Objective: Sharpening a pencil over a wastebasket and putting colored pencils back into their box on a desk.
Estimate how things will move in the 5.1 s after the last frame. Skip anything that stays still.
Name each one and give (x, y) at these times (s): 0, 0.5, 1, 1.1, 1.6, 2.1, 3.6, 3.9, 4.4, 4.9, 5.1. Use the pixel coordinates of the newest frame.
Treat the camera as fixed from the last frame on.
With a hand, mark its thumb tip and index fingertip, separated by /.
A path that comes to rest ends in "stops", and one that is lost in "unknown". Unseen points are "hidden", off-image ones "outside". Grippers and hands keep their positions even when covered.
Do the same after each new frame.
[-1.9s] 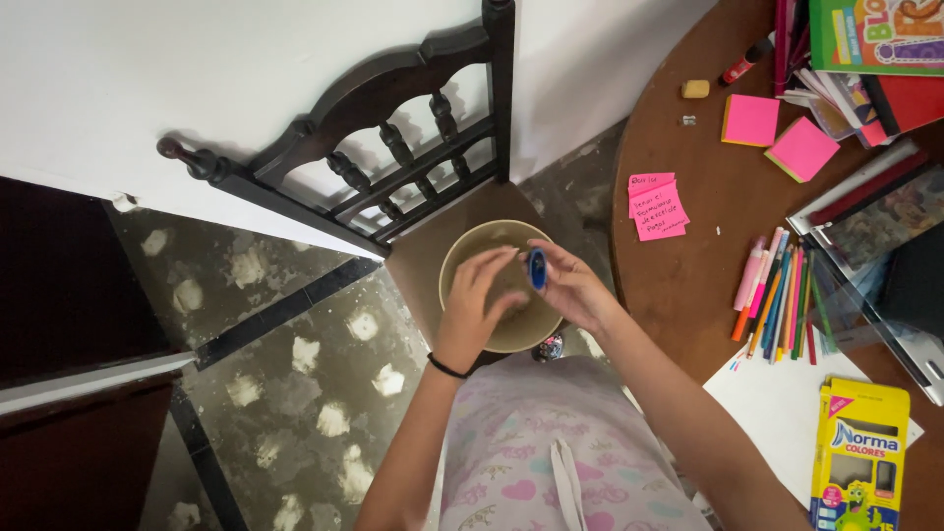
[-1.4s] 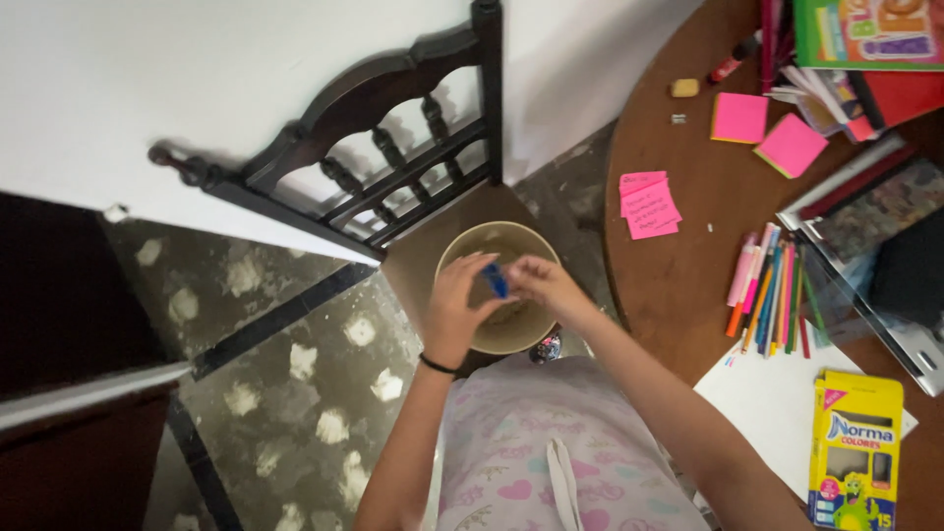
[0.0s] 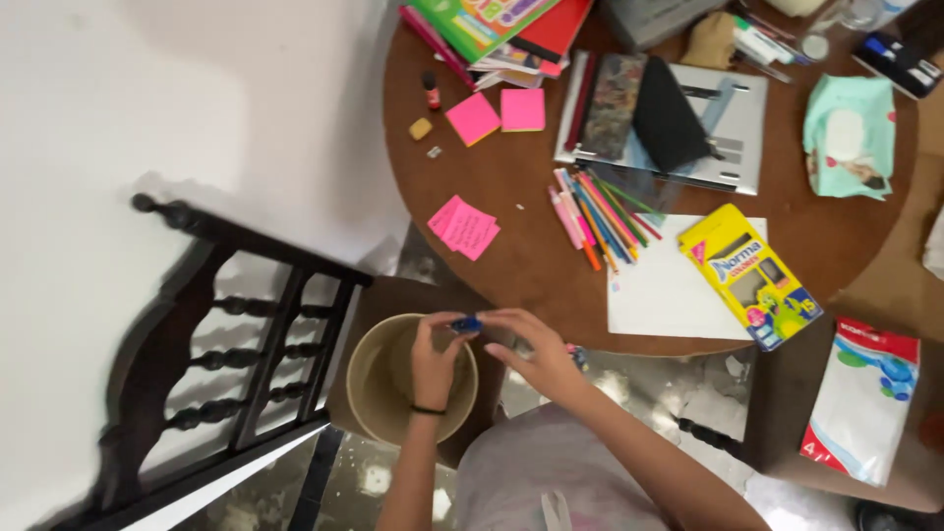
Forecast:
blue pencil sharpener: (466, 323) (453, 257) (462, 247) (468, 251) (482, 262) stops
yellow Norma colored pencil box: (749, 276) (749, 276) (749, 276) (749, 276) (749, 276) (749, 276) (730, 253) (691, 254) (639, 266) (645, 271) (649, 269)
left hand: (467, 338)/(453, 321) (476, 256)/(456, 250) (486, 248)/(473, 246) (495, 249)/(488, 251) (548, 256)/(551, 237) (566, 258)/(558, 232) (648, 259)/(625, 236) (613, 255)/(608, 229) (564, 277)/(561, 253) (578, 282)/(567, 260) (580, 280)/(571, 257)

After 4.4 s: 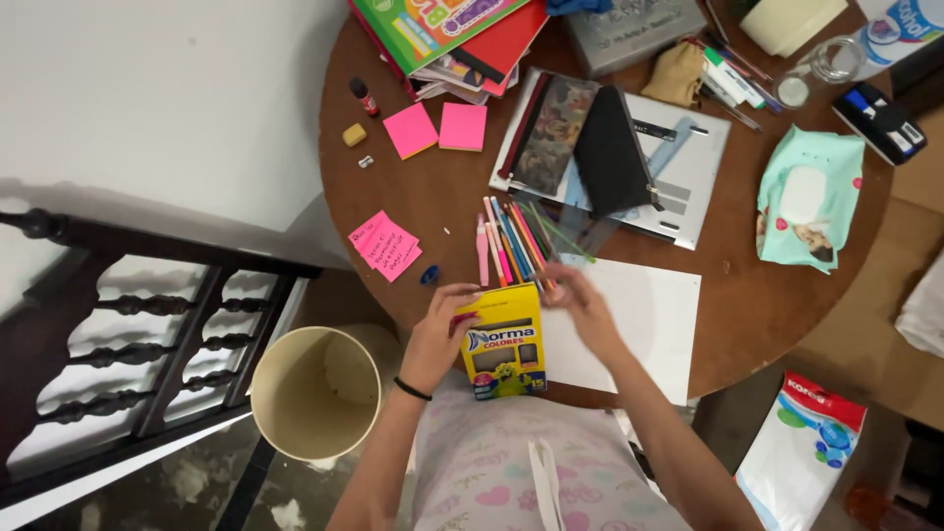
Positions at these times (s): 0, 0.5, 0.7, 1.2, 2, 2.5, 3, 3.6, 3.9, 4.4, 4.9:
yellow Norma colored pencil box: (503, 344) (509, 349) (510, 348) (512, 346) (513, 346) (511, 345) (513, 347) (519, 353) (512, 339) (511, 324) (513, 338)
clear blue ruler: (646, 177) (647, 179) (646, 177) (652, 174) (660, 171) (665, 162) (671, 148) (676, 146) (665, 154) stops
clear blue set square: (562, 224) (564, 220) (574, 215) (589, 207) (597, 203) (601, 199) (603, 198) (598, 188) stops
left hand: (475, 320)/(474, 295) (489, 327)/(482, 302) (490, 326)/(484, 300) (491, 323)/(482, 298) (490, 323)/(480, 300) (489, 323)/(478, 300) (492, 331)/(485, 307) (501, 340)/(498, 318) (493, 336)/(501, 310) (485, 318)/(485, 292) (490, 323)/(496, 280)
right hand: (550, 293)/(546, 270) (552, 277)/(548, 242) (573, 276)/(568, 246) (570, 269)/(568, 234) (619, 259)/(608, 231) (620, 265)/(607, 237) (619, 246)/(624, 222) (607, 215)/(609, 191) (597, 236)/(595, 219) (529, 302)/(532, 259) (542, 302)/(544, 283)

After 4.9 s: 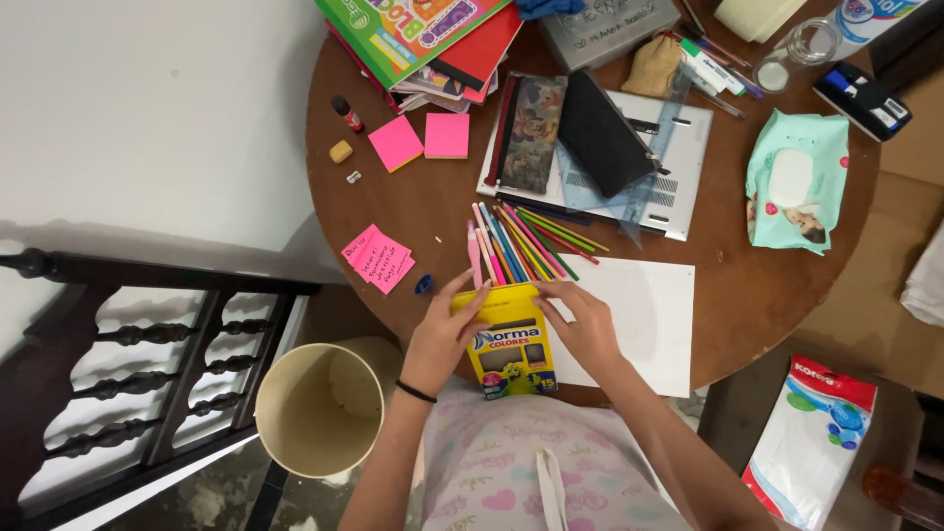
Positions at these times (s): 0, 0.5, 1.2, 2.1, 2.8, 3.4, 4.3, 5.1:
yellow Norma colored pencil box: (507, 341) (512, 339) (512, 340) (514, 358) (506, 336) (486, 334) stops
dark blue pencil: (544, 208) (544, 208) (544, 208) (537, 203) (564, 238) (524, 262) hidden hidden
golden brown pencil: (566, 232) (566, 232) (566, 232) (566, 232) hidden hidden (543, 225) (551, 231)
left hand: (485, 327)/(489, 284) (487, 325)/(475, 290) (475, 327)/(479, 314) (489, 356)/(487, 346) (479, 322)/(481, 310) (474, 301)/(477, 292) (459, 319)/(463, 308) (455, 309)/(462, 299)
right hand: (536, 303)/(537, 283) (543, 307)/(548, 281) (556, 309)/(556, 296) (585, 235)/(594, 227) (558, 252)/(560, 232) (527, 250)/(531, 213) (563, 239)/(564, 229) (575, 212)/(566, 203)

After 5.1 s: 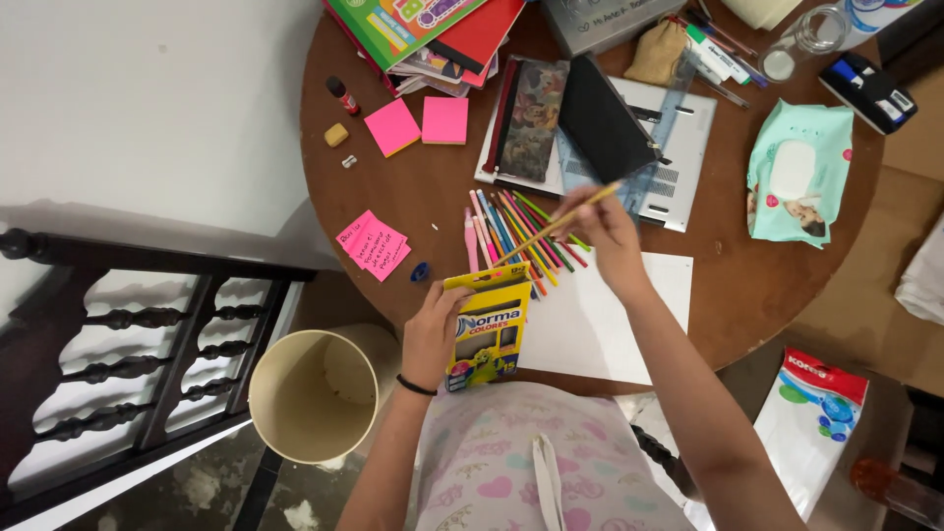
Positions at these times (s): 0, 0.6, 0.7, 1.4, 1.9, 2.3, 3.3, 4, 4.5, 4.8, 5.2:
golden brown pencil: (558, 224) (532, 241) (527, 251) hidden hidden hidden hidden hidden hidden hidden hidden
lime green pencil: (535, 209) (535, 209) (535, 209) (535, 209) (544, 210) (570, 214) hidden hidden hidden hidden hidden
dark green pencil: (552, 243) (552, 243) (552, 243) (552, 243) (552, 243) (552, 243) hidden (534, 224) (576, 205) (524, 234) hidden
red pencil: (559, 240) (559, 240) (559, 240) (559, 240) (559, 240) (559, 240) (559, 240) (559, 240) (559, 240) (550, 231) (544, 225)
right hand: (583, 205)/(574, 196) (534, 226)/(535, 195) (529, 228)/(527, 205) (577, 217)/(572, 210) (566, 233)/(575, 224) (576, 203)/(564, 200) (532, 223)/(525, 215) (546, 243)/(555, 236) (583, 198)/(576, 200) (521, 238)/(545, 182) (512, 246)/(508, 224)

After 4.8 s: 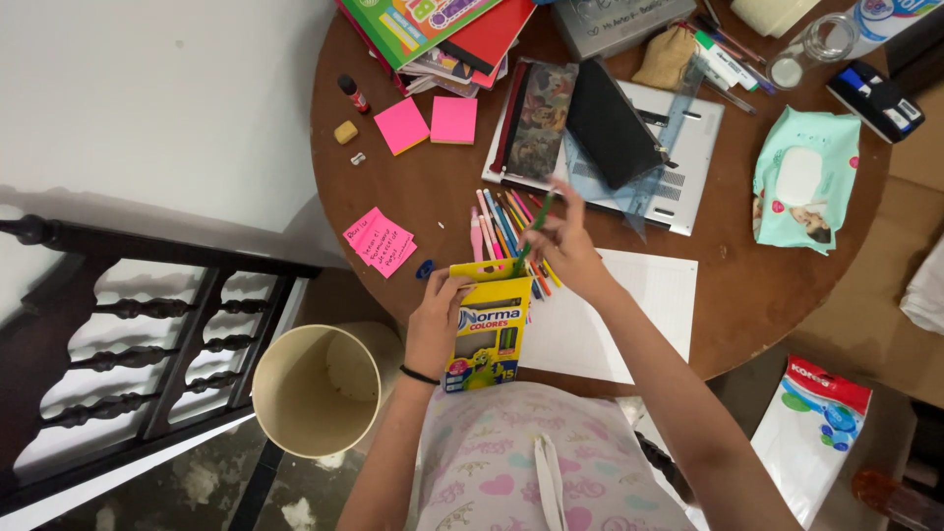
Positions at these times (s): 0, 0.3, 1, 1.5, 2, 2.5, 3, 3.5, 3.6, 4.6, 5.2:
red pencil: (555, 220) (553, 218) (549, 213) (572, 199) (514, 240) hidden hidden hidden hidden hidden hidden
bright pink pencil: (537, 228) (537, 228) (537, 228) (537, 228) (534, 223) (531, 219) (529, 216) (568, 215) (573, 212) (512, 231) (474, 346)
right hand: (531, 236)/(556, 181) (521, 244)/(517, 222) (572, 230)/(571, 213) (570, 201)/(624, 148) (508, 254)/(519, 187) (525, 231)/(516, 210) (545, 233)/(550, 228) (561, 238)/(567, 224) (563, 226)/(563, 217) (513, 236)/(540, 171) (508, 251)/(502, 213)

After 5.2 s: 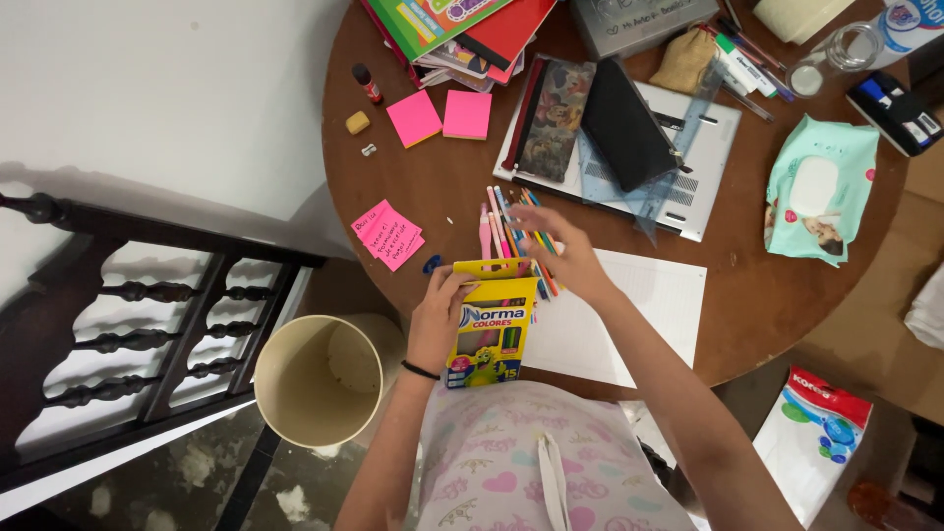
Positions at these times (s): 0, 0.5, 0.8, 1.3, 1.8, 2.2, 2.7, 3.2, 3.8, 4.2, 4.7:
yellow Norma colored pencil box: (493, 322) (486, 318) (481, 314) (481, 312) (479, 311) (484, 313) (495, 302) (485, 313) stops
light orange pencil: hidden (545, 231) (545, 231) (545, 231) (545, 231) (545, 231) (545, 231) (545, 231) (545, 231) (539, 211) (490, 215)
left hand: (466, 288)/(470, 278) (459, 281)/(461, 271) (472, 262)/(472, 254) (482, 259)/(481, 251) (460, 263)/(461, 256) (459, 297)/(464, 291) (470, 288)/(475, 280) (454, 296)/(459, 289) (445, 299)/(442, 287) (444, 300)/(442, 288) (441, 288)/(445, 281)
right hand: (522, 246)/(519, 207) (551, 254)/(550, 243) (506, 329)/(481, 321) (497, 335)/(496, 325) (506, 338)/(489, 325) (519, 320)/(510, 292) (530, 292)/(524, 283) (559, 229)/(563, 220) (581, 245)/(586, 231) (558, 236)/(570, 230) (510, 205)/(502, 201)

